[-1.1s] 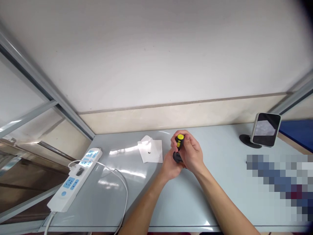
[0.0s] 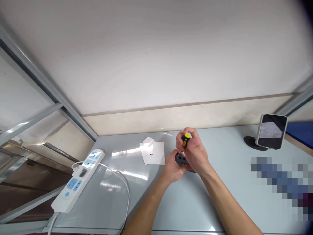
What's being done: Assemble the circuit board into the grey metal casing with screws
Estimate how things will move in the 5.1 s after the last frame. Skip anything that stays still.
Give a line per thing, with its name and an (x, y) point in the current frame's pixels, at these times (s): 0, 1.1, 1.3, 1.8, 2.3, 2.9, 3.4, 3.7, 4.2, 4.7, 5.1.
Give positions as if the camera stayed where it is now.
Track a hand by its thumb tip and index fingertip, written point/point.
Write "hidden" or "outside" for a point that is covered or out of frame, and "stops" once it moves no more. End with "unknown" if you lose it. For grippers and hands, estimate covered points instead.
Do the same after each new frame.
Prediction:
black and yellow screwdriver: (186, 140) (186, 141) (190, 142) (185, 142) (187, 142) (180, 143) (181, 145) (187, 141) (185, 142) (182, 141) (182, 140)
left hand: (188, 168)/(185, 157) (192, 169)/(185, 159) (191, 169)/(187, 157) (189, 168)/(187, 156) (188, 169)/(186, 157) (188, 170)/(187, 161) stops
right hand: (190, 134)/(182, 133) (192, 132)/(183, 137) (196, 129)/(182, 130) (190, 132)/(179, 133) (193, 131)/(183, 132) (182, 143)/(178, 138) (186, 137)/(179, 140) (194, 131)/(183, 136) (184, 141)/(181, 136) (182, 139)/(180, 135) (186, 136)/(179, 133)

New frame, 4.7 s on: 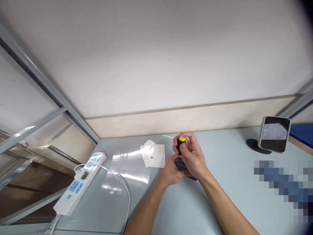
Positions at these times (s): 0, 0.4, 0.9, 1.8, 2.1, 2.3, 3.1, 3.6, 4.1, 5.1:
black and yellow screwdriver: (181, 144) (181, 144) (181, 144) (192, 138) (190, 139) (192, 139) (174, 181) (149, 174) (169, 206) (225, 181)
grey metal casing cover: (184, 167) (184, 167) (184, 167) (186, 166) (185, 166) (184, 166) (187, 169) (187, 169) (187, 169) (205, 180)
right hand: (181, 143)/(179, 139) (185, 140)/(178, 137) (183, 142)/(177, 139) (200, 132)/(190, 131) (197, 133)/(187, 133) (200, 132)/(191, 132) (169, 177)/(163, 181) (149, 175)/(145, 170) (166, 199)/(162, 200) (212, 186)/(210, 172)

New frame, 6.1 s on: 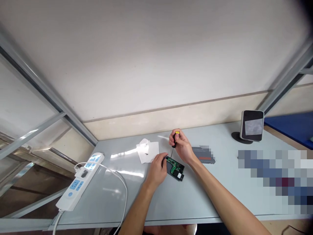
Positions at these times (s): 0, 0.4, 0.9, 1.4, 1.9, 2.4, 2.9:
black and yellow screwdriver: (176, 139) (175, 140) (169, 147) (171, 146) stops
left hand: (165, 159)/(169, 154) (165, 159)/(170, 154) (166, 155)/(169, 150) (175, 152)/(172, 151) stops
right hand: (175, 132)/(174, 134) (173, 135)/(172, 137) (170, 141)/(166, 144) (171, 142)/(167, 142) (170, 142)/(166, 140) (173, 140)/(169, 142) (173, 139)/(166, 140)

